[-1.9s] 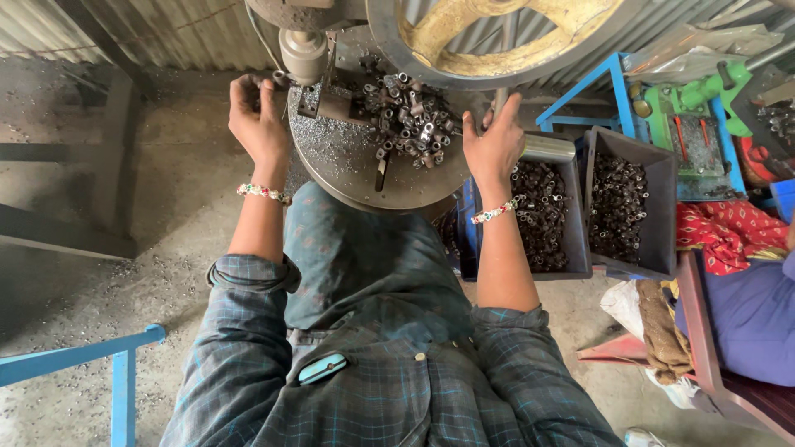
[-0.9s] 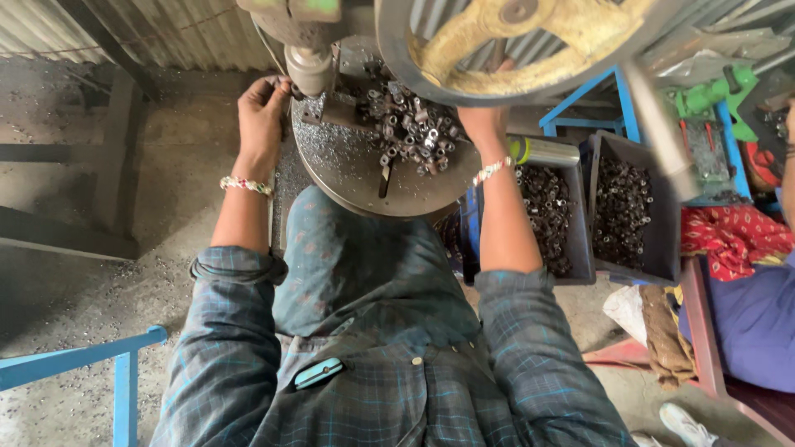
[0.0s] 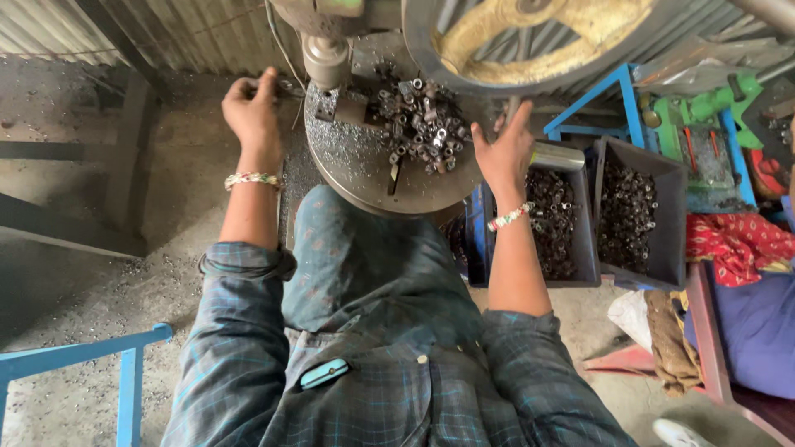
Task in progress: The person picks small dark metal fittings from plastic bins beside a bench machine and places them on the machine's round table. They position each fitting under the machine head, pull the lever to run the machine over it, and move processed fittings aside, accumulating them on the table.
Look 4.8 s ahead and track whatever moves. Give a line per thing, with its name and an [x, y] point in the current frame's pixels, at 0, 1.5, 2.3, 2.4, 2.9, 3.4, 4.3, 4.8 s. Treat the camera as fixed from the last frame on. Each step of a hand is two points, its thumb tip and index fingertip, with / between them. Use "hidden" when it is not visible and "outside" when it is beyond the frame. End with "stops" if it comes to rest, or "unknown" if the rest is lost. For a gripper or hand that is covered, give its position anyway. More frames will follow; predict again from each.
steel feed lever: [515, 94] [609, 133] [524, 55] [524, 49] [512, 94] [512, 99] [525, 53] [526, 54]
handful of dark metal fittings: [267, 87] [304, 104] [224, 139] [289, 167] hidden hidden [296, 105] [302, 109]
left hand: [265, 68]/[267, 86] [308, 82]/[309, 95] [202, 110]/[202, 113] [292, 144]/[285, 136] [391, 152]/[393, 152] [388, 145]/[386, 140] [301, 90]/[298, 85] [300, 88]/[304, 84]
right hand: [475, 128]/[525, 102] [461, 54]/[491, 26] [478, 123]/[523, 99] [477, 119]/[523, 94] [475, 119]/[509, 103] [476, 120]/[513, 102] stops

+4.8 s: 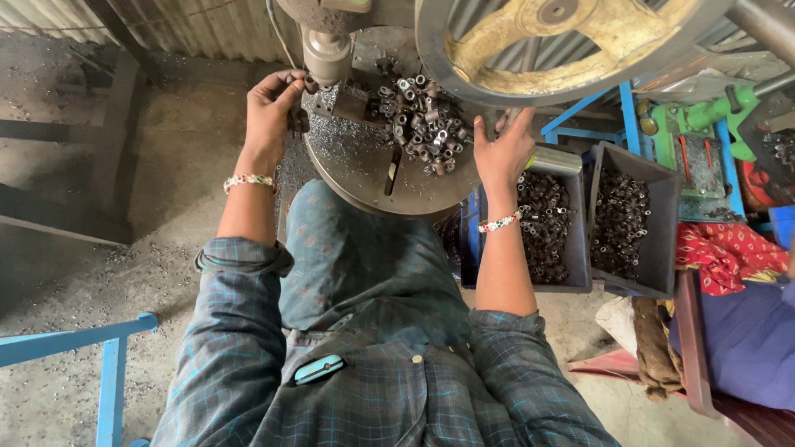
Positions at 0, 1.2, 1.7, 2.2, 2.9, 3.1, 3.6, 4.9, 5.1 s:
steel feed lever: [530, 56] [534, 51] [526, 60] [521, 72] [572, 143] [513, 92] [525, 83] [530, 63] [531, 61]
handful of dark metal fittings: [299, 102] [287, 96] [300, 97] [303, 104] [304, 106] [274, 86] [276, 152] [310, 141] [275, 118]
left hand: [298, 80]/[302, 75] [278, 65]/[282, 78] [295, 71]/[295, 87] [312, 76]/[315, 88] [313, 76]/[318, 84] [254, 63]/[263, 69] [251, 126]/[261, 126] [324, 137]/[320, 127] [284, 108]/[282, 102]
right hand: [478, 120]/[518, 103] [476, 125]/[524, 102] [474, 126]/[521, 101] [471, 125]/[507, 110] [469, 50]/[510, 8] [477, 118]/[514, 77] [483, 125]/[494, 127] [484, 118]/[507, 121] [484, 118]/[507, 118]

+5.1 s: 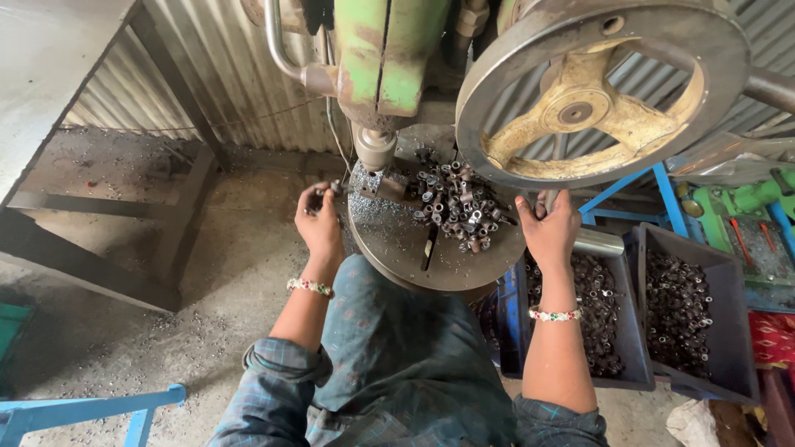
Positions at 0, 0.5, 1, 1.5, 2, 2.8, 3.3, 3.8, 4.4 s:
steel feed lever: [560, 148] [558, 148] [557, 152] [617, 228] [555, 158] [555, 157] [548, 161] [609, 225] [555, 152]
handful of dark metal fittings: [322, 199] [332, 181] [341, 181] [343, 188] [312, 175] [338, 179] [346, 181] [352, 187] [312, 234]
left hand: [330, 190]/[329, 185] [343, 173]/[341, 169] [348, 172]/[348, 168] [353, 166]/[352, 171] [309, 153]/[309, 167] [344, 156]/[341, 172] [357, 157]/[360, 168] [358, 159]/[365, 164] [309, 211]/[304, 203]
right hand: [517, 199]/[540, 199] [516, 199]/[540, 202] [516, 200]/[540, 199] [513, 125]/[533, 109] [511, 205]/[541, 187] [510, 207]/[546, 188] [504, 193]/[522, 179] [516, 119]/[541, 104] [509, 203]/[549, 184]

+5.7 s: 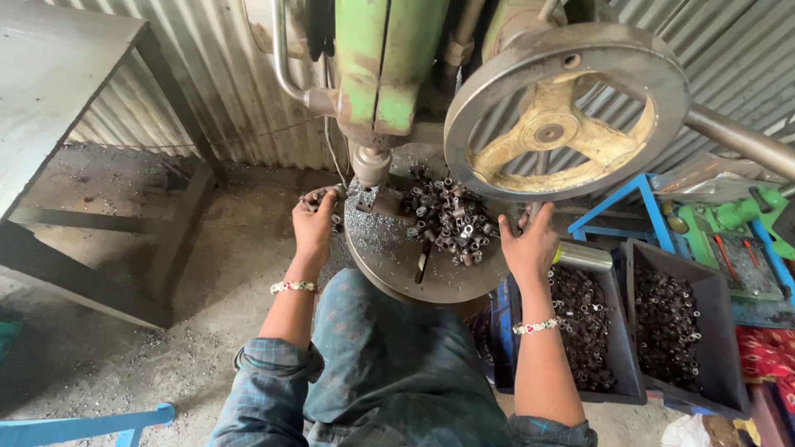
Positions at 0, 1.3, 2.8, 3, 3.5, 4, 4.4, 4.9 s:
steel feed lever: [543, 163] [646, 216] [667, 191] [619, 238] [535, 176] [515, 205] [486, 156] [492, 163]
handful of dark metal fittings: [323, 206] [339, 198] [343, 203] [344, 202] [303, 187] [343, 324] [478, 369] hidden
left hand: [332, 192]/[335, 192] [350, 185]/[352, 183] [351, 180]/[349, 189] [353, 179]/[349, 190] [289, 163]/[296, 168] [339, 294]/[346, 295] [486, 333]/[501, 346] [531, 324]/[530, 322]
right hand: [501, 218]/[538, 205] [492, 178]/[522, 164] [489, 202]/[502, 184] [498, 159]/[521, 141] [498, 206]/[525, 193] [486, 226]/[514, 220] [463, 232]/[499, 212] [472, 232]/[498, 229]

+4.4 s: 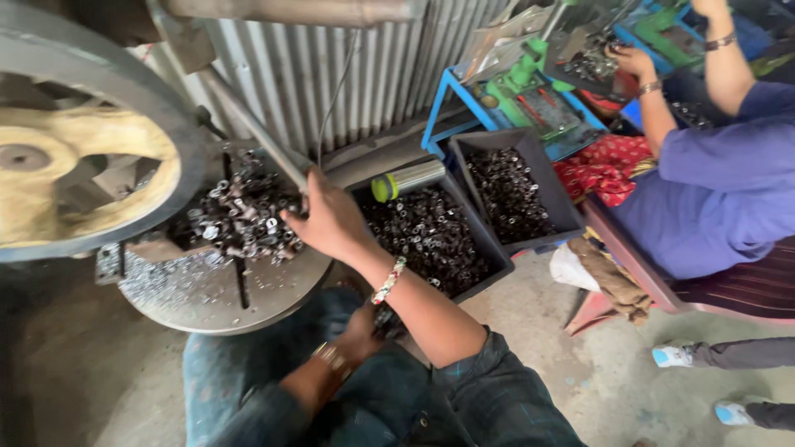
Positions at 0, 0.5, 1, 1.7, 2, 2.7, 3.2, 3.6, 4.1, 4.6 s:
steel feed lever: [258, 132] [271, 135] [317, 156] [332, 156] [331, 149] [322, 122] [336, 129] [329, 124] [331, 132] [414, 157]
handful of dark metal fittings: hidden hidden hidden [127, 309] [116, 263] [126, 246] [79, 268] [120, 254] [146, 246] [148, 247]
left hand: [378, 286]/[395, 289] [406, 255]/[406, 254] [305, 258]/[301, 243] [141, 289]/[130, 285] [123, 250]/[117, 242] [126, 240]/[124, 233] [84, 260]/[76, 253] [126, 246]/[122, 239] [133, 241]/[138, 232] [139, 239]/[144, 230]
right hand: [285, 218]/[309, 179] [295, 213]/[317, 196] [310, 199]/[331, 185] [317, 193]/[339, 179] [318, 191]/[341, 176] [319, 187]/[337, 160] [333, 197]/[358, 182] [330, 197]/[357, 185] [311, 179]/[313, 155] [286, 103]/[301, 77]

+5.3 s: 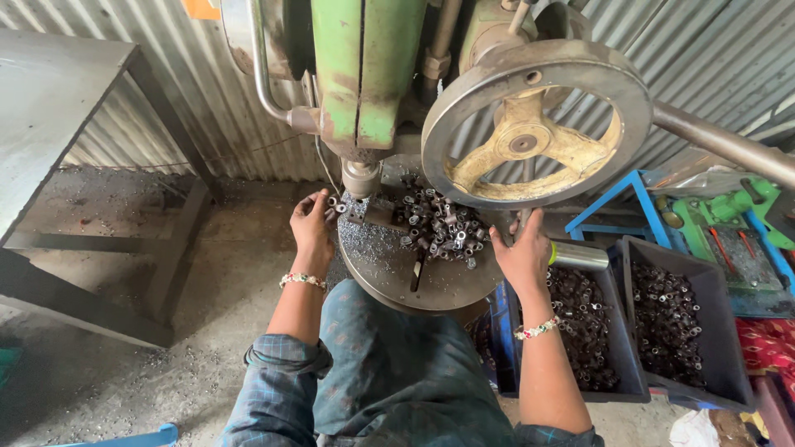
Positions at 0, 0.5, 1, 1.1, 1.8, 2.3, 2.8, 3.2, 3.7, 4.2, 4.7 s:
steel feed lever: [529, 171] [529, 177] [581, 252] [582, 253] [532, 176] [529, 182] [531, 177] [534, 176] [536, 175] [530, 179] [592, 248]
handful of dark metal fittings: [330, 207] [341, 207] [343, 216] [344, 214] [379, 250] [393, 243] [407, 237] [327, 226] [342, 210] [348, 204] [335, 203]
left hand: [326, 192]/[324, 195] [338, 188]/[339, 195] [337, 196]/[341, 201] [341, 195]/[346, 200] [391, 249]/[386, 242] [412, 237]/[403, 216] [417, 233]/[405, 222] [324, 205]/[327, 215] [346, 185]/[339, 201] [340, 184]/[336, 184] [344, 192]/[348, 195]
right hand: [492, 230]/[524, 215] [494, 232]/[529, 208] [491, 152]/[519, 137] [495, 144]/[523, 127] [500, 232]/[527, 227] [498, 232]/[527, 223] [499, 234]/[526, 229] [501, 232]/[527, 229] [503, 233]/[529, 229] [493, 219]/[515, 206] [498, 144]/[527, 123]

